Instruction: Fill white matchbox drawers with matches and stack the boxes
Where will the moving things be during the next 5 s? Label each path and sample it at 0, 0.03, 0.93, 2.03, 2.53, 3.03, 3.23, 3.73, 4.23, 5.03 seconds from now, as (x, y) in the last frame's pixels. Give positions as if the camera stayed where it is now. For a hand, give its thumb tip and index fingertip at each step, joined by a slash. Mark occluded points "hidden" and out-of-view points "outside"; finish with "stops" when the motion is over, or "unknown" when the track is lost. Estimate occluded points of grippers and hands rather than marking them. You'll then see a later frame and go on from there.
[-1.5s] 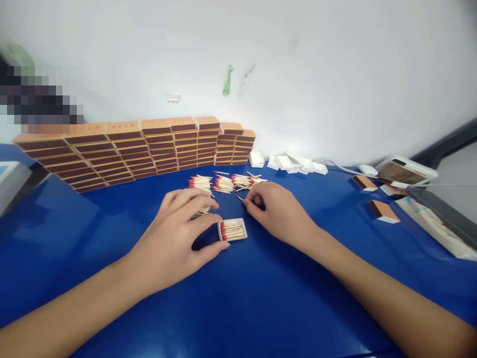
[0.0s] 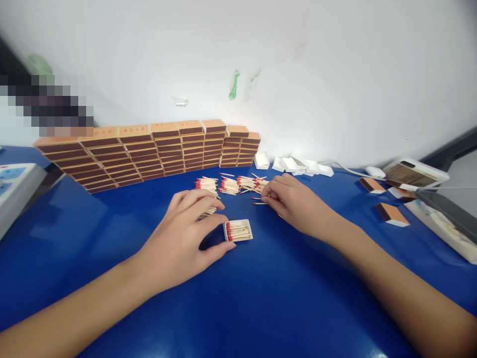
red-tipped match: (258, 199) (258, 199) (241, 221) hidden hidden hidden hidden hidden hidden hidden
red-tipped match: hidden hidden hidden (258, 196) (260, 197) (257, 201) (257, 201) (242, 223) hidden hidden
right hand: (266, 196)/(267, 203) (266, 196)/(267, 203) (248, 220)/(249, 224) (267, 194)/(271, 202) (269, 195)/(272, 200) (265, 199)/(266, 204) (265, 201)/(267, 206) (248, 219)/(251, 226) (245, 222)/(244, 227) (261, 193)/(263, 198)

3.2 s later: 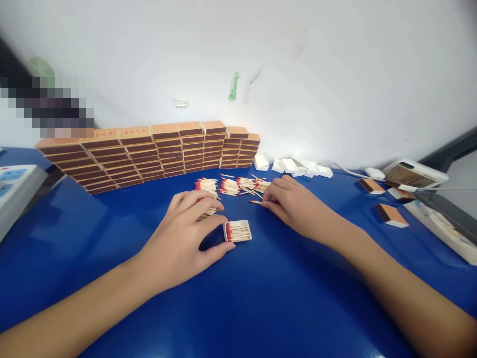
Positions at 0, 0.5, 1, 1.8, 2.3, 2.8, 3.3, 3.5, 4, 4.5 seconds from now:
red-tipped match: (257, 202) (242, 224) hidden hidden hidden hidden hidden hidden hidden hidden
red-tipped match: hidden hidden hidden hidden hidden (250, 207) (255, 215) (253, 217) (253, 218) (240, 225)
right hand: (265, 201)/(267, 207) (248, 220)/(251, 227) (245, 222)/(244, 228) (261, 194)/(263, 199) (250, 193)/(254, 197) (260, 205)/(265, 211) (261, 203)/(270, 208) (253, 216)/(261, 220) (255, 215)/(261, 221) (245, 217)/(248, 220)

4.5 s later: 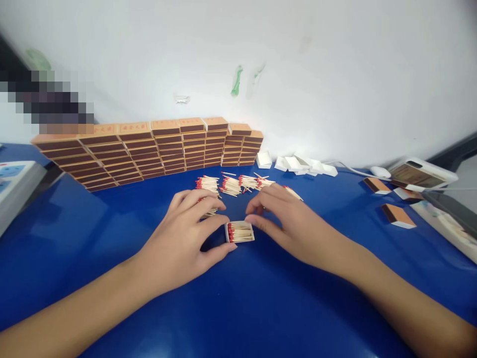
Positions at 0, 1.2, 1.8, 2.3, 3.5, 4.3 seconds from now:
right hand: (248, 217)/(250, 220) (248, 225)/(252, 225) (243, 233)/(246, 232) (246, 228)/(244, 232) (273, 193)/(275, 200) (272, 196)/(277, 204)

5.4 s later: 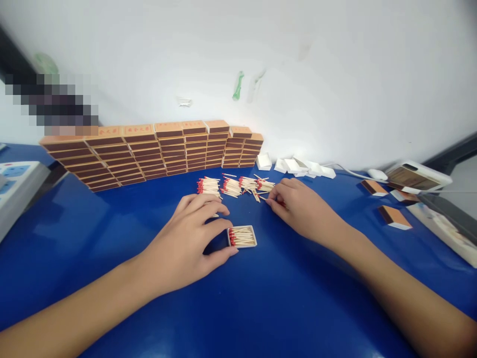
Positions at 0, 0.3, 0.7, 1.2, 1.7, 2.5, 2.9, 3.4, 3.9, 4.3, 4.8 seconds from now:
red-tipped match: (265, 199) (264, 199) (241, 231) hidden hidden hidden hidden hidden hidden hidden hidden
red-tipped match: hidden hidden hidden hidden (256, 196) (257, 211) (257, 207) (244, 227) (241, 231) hidden hidden
right hand: (270, 199)/(273, 204) (268, 199)/(271, 205) (250, 230)/(251, 236) (259, 209)/(256, 213) (262, 198)/(266, 204) (268, 208)/(269, 217) (266, 206)/(268, 215) (255, 224)/(256, 230) (250, 228)/(249, 233) (263, 209)/(256, 213) (270, 209)/(270, 215)

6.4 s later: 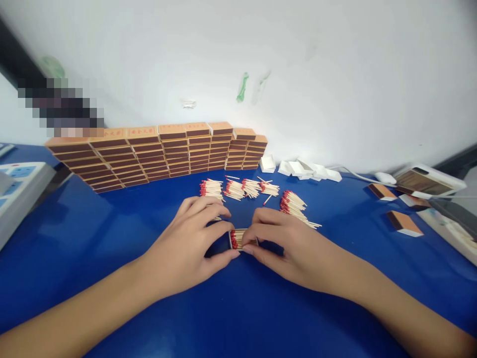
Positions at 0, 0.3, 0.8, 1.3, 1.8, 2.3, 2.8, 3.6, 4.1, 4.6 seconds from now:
white matchbox drawer: (243, 239) (242, 239) (243, 239) (242, 239) (243, 240) (242, 240) (242, 240) (242, 236) (238, 224) (229, 205)
orange matchbox sleeve: (244, 132) (244, 132) (244, 132) (244, 132) (244, 132) (244, 132) (244, 132) (244, 132) (241, 128) (269, 153)
left hand: (238, 249)/(233, 236) (238, 250)/(233, 236) (238, 250)/(233, 236) (238, 250)/(234, 235) (237, 250)/(234, 235) (237, 249)/(233, 236) (236, 250)/(233, 237) (234, 246)/(232, 232) (230, 236)/(229, 219) (221, 218)/(219, 202)
right hand: (249, 245)/(242, 249) (250, 243)/(240, 249) (254, 239)/(244, 245) (257, 239)/(249, 246) (247, 234)/(249, 238) (249, 233)/(255, 239) (249, 231)/(250, 235) (287, 150)/(292, 161) (242, 124)/(262, 133) (277, 141)/(286, 160)

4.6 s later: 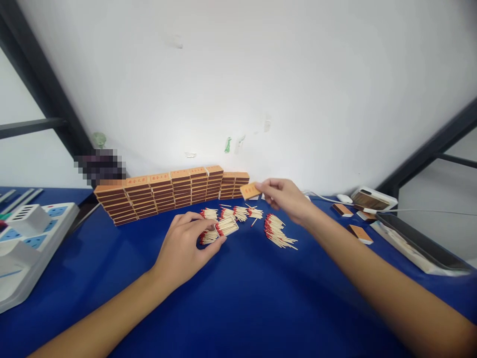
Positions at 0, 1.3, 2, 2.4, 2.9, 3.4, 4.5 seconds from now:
white matchbox drawer: (227, 227) (236, 229) (239, 232) (240, 233) (239, 250) hidden hidden
orange matchbox sleeve: (250, 190) (252, 224) (256, 228) (252, 232) (243, 249) (241, 257) hidden
left hand: (221, 237)/(219, 225) (228, 239)/(227, 223) (233, 242)/(230, 226) (235, 244)/(232, 228) (244, 265)/(238, 233) (244, 276)/(242, 236) unknown
right hand: (254, 184)/(261, 195) (255, 219)/(260, 232) (258, 217)/(244, 218) (257, 220)/(244, 221) (251, 235)/(231, 232) (245, 245)/(227, 240) (260, 222)/(248, 216)

